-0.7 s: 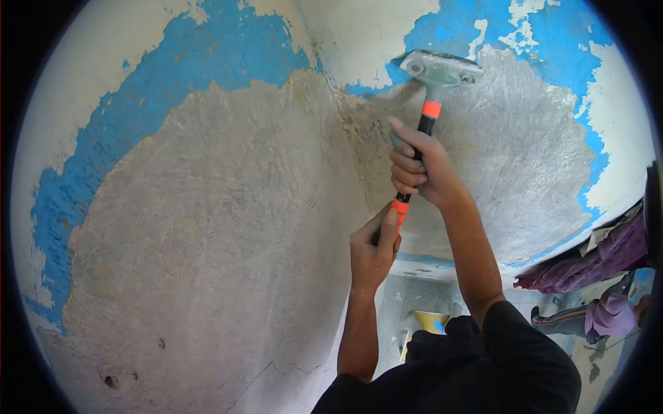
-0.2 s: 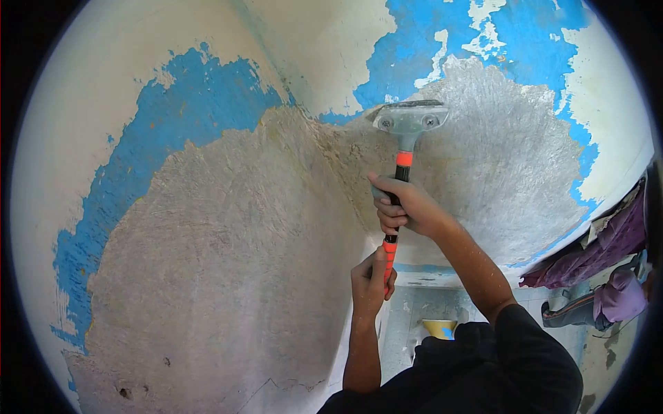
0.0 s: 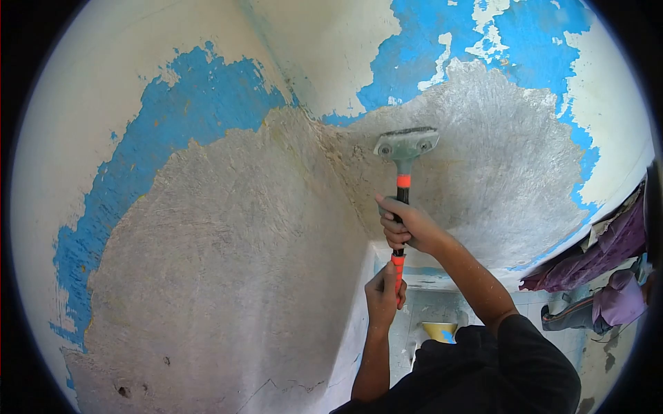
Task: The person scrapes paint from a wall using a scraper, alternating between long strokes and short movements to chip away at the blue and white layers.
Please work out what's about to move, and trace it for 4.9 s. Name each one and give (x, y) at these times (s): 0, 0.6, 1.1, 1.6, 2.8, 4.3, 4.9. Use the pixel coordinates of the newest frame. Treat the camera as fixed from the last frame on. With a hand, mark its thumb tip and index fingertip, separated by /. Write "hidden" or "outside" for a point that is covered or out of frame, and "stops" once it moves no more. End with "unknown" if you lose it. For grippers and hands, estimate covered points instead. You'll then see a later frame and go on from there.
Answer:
paint scraper with black and orange handle: (403, 195) (410, 177) (408, 177) (407, 146) (488, 168) (511, 169) (509, 176)
left hand: (389, 262)/(404, 278) (400, 251)/(415, 251) (404, 250)/(422, 250) (407, 235)/(425, 234) (474, 253)/(489, 268) (511, 260)/(511, 268) (508, 265)/(509, 273)
right hand: (379, 194)/(394, 217) (409, 170)/(398, 193) (421, 154)/(399, 185) (420, 121)/(403, 163) (510, 141)/(487, 172) (536, 140)/(526, 179) (532, 147)/(522, 186)

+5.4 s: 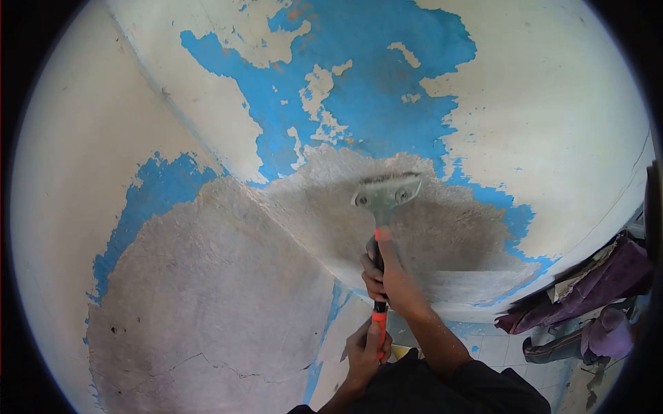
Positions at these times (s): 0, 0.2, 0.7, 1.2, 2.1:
paint scraper with black and orange handle: (379, 248) (373, 236) (367, 238) (362, 238) (371, 236)
left hand: (374, 321)/(388, 327) (369, 315)/(384, 322) (362, 315)/(379, 322) (359, 317)/(373, 309) (364, 315)/(381, 320)
right hand: (385, 229)/(376, 262) (382, 215)/(368, 249) (372, 216)/(365, 253) (368, 218)/(359, 252) (382, 216)/(365, 249)

